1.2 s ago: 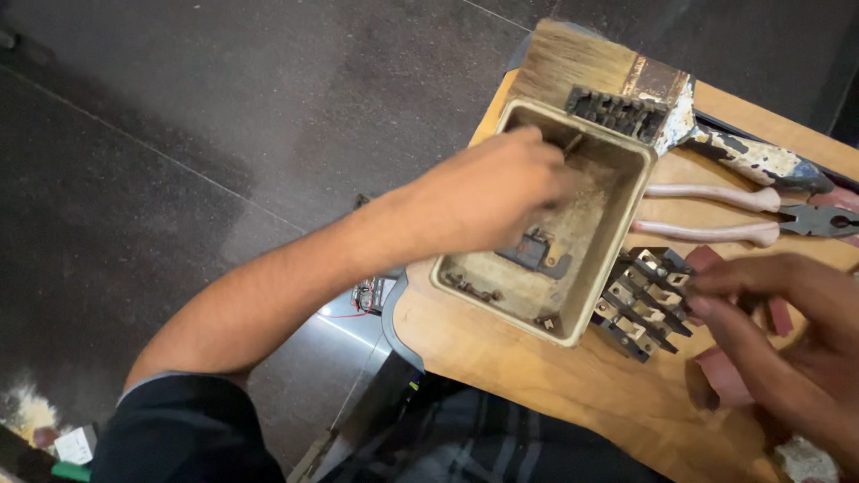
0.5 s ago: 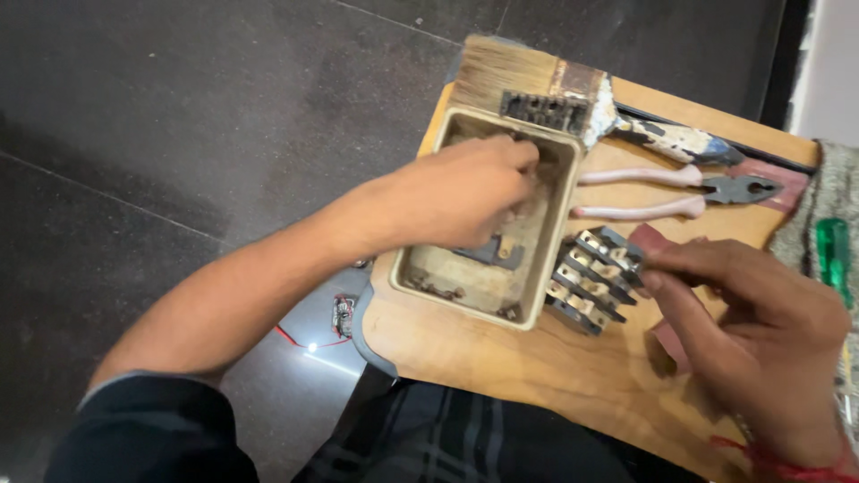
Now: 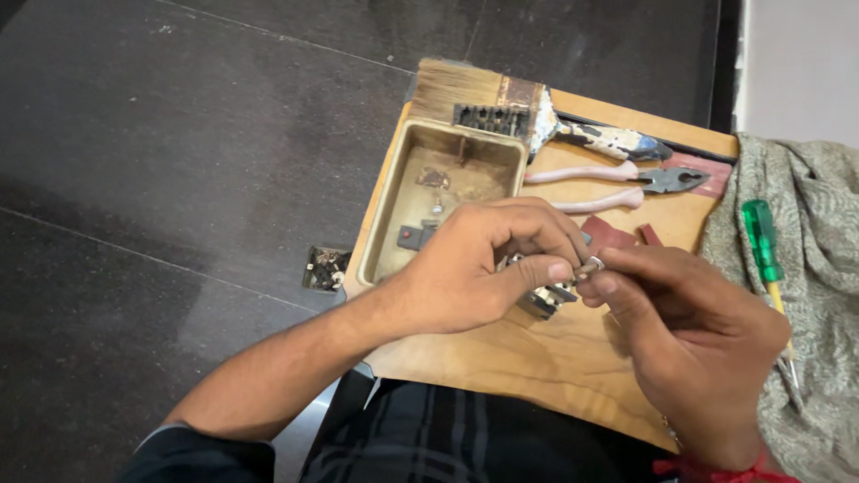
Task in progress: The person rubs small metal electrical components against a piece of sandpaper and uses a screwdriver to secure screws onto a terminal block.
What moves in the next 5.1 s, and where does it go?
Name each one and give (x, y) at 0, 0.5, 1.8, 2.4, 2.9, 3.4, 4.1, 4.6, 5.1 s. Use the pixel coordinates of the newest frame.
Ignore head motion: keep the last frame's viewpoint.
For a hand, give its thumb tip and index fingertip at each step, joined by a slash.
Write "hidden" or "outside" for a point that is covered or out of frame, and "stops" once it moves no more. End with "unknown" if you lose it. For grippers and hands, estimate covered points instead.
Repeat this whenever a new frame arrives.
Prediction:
small metal screw with clamp washer: (588, 267) (610, 285) (607, 333) (612, 309) (602, 295) (590, 294) (580, 290) (585, 287) hidden
left hand: (569, 274)/(573, 276) (597, 298)/(589, 300) (600, 348)/(607, 320) (593, 311)/(598, 297) (554, 320)/(564, 289) (563, 321)/(569, 288) (560, 325)/(568, 284) (558, 323)/(584, 282) (558, 320)/(580, 282)
right hand: (609, 275)/(612, 243) (623, 297)/(656, 283) (605, 342)/(625, 321) (619, 321)/(625, 304) (620, 300)/(613, 285) (609, 296)/(627, 273) (595, 286)/(632, 257) (591, 287)/(624, 267) (830, 276)/(835, 278)

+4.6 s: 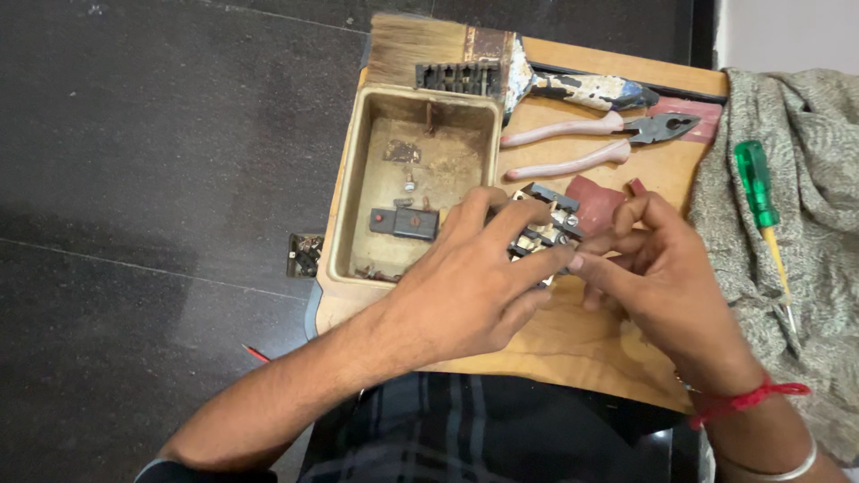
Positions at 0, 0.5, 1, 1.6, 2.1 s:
green-handled screwdriver: (768, 228) (768, 228) (777, 224) outside (807, 251)
right hand: (576, 260)/(610, 235) (824, 223)/(829, 225) (756, 258)/(781, 248) outside (699, 206)/(756, 187)

